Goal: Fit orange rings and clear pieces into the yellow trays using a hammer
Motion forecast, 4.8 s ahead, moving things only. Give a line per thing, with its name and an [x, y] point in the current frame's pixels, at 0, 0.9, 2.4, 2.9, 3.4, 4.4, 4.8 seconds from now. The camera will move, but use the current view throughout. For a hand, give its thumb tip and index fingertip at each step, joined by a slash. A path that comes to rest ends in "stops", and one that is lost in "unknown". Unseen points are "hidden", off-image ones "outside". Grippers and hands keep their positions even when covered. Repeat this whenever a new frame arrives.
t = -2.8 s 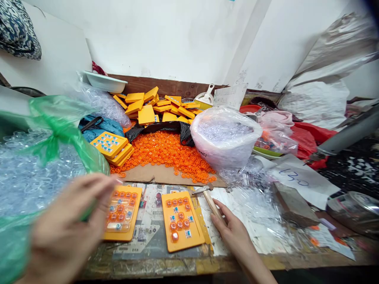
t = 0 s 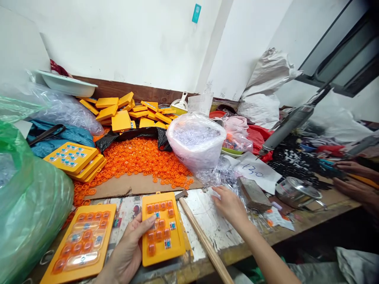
yellow tray with orange rings: [162, 227] [162, 233] [154, 224] [150, 214] [152, 215] [149, 213] [150, 211]
left hand: [159, 217]/[157, 205] [148, 215]/[153, 207] [144, 211]/[141, 204] [158, 233]/[148, 203] [159, 232]/[145, 207] [157, 225]/[144, 208] [153, 225]/[140, 210]
right hand: [213, 193]/[211, 189] [156, 222]/[152, 223] [202, 190]/[195, 185] [162, 230]/[162, 230] [160, 230]/[172, 215] [159, 221]/[165, 219] [148, 223]/[158, 204]

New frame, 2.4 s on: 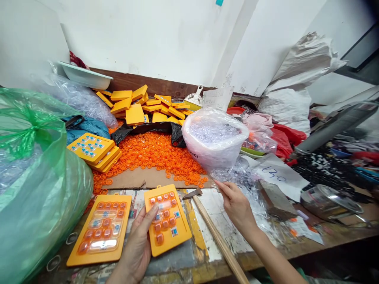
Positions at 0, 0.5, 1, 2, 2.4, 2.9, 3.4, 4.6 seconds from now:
yellow tray with orange rings: [167, 219] [164, 209] [167, 211] [164, 209] [164, 206] [170, 209] [167, 209] [176, 229]
left hand: [159, 206]/[156, 199] [177, 231]/[163, 198] [178, 229]/[160, 202] [174, 222]/[160, 203] [168, 221]/[154, 204] [167, 226]/[163, 202] [167, 222]/[156, 202] [189, 234]/[184, 234]
right hand: [219, 189]/[210, 184] [178, 227]/[178, 227] [178, 227]/[188, 213] [176, 218]/[181, 216] [166, 219]/[174, 200] [175, 222]/[181, 194] [179, 213]/[181, 193] [190, 251]/[181, 241]

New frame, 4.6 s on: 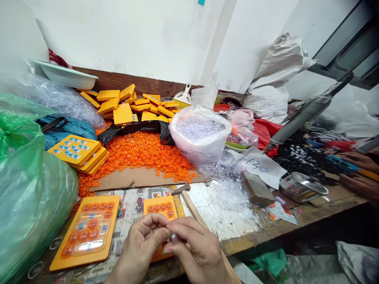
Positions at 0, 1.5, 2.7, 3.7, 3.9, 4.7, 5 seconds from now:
left hand: [172, 226]/[169, 227] [171, 247]/[163, 236] [150, 241]/[140, 212] [152, 240]/[142, 215] [151, 239]/[142, 215] [161, 229]/[162, 211] [161, 228]/[161, 211]
right hand: [173, 242]/[163, 233] [192, 226]/[183, 221] [161, 213]/[159, 218] [165, 215]/[160, 222] [161, 214]/[158, 217] unknown

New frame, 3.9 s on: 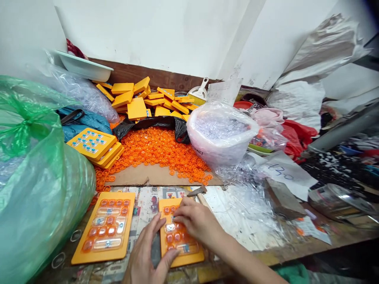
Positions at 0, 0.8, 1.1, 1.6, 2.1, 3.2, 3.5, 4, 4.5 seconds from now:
yellow tray with orange rings: [180, 231] [182, 232] [182, 232] [181, 233] [181, 233] [179, 231] [179, 231] [180, 228] [176, 218]
long clear plastic cap: hidden hidden [234, 190] [235, 183] [173, 212] hidden hidden hidden hidden
left hand: [168, 243]/[158, 216] [180, 235]/[180, 214] [179, 233]/[179, 214] [158, 222]/[159, 207] [167, 218]/[170, 213] [167, 213]/[174, 201] [167, 212]/[170, 198] [179, 206]/[173, 195] [173, 193]/[170, 190]

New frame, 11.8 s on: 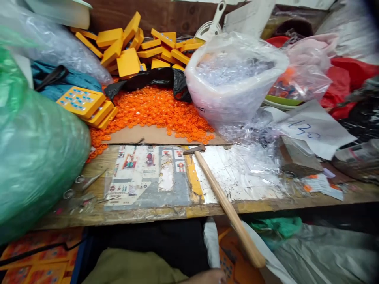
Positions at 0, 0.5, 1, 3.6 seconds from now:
wooden-handled hammer: [225, 204] [225, 204] [225, 204] [212, 180]
yellow tray with blue switches: hidden hidden [171, 218] [111, 185]

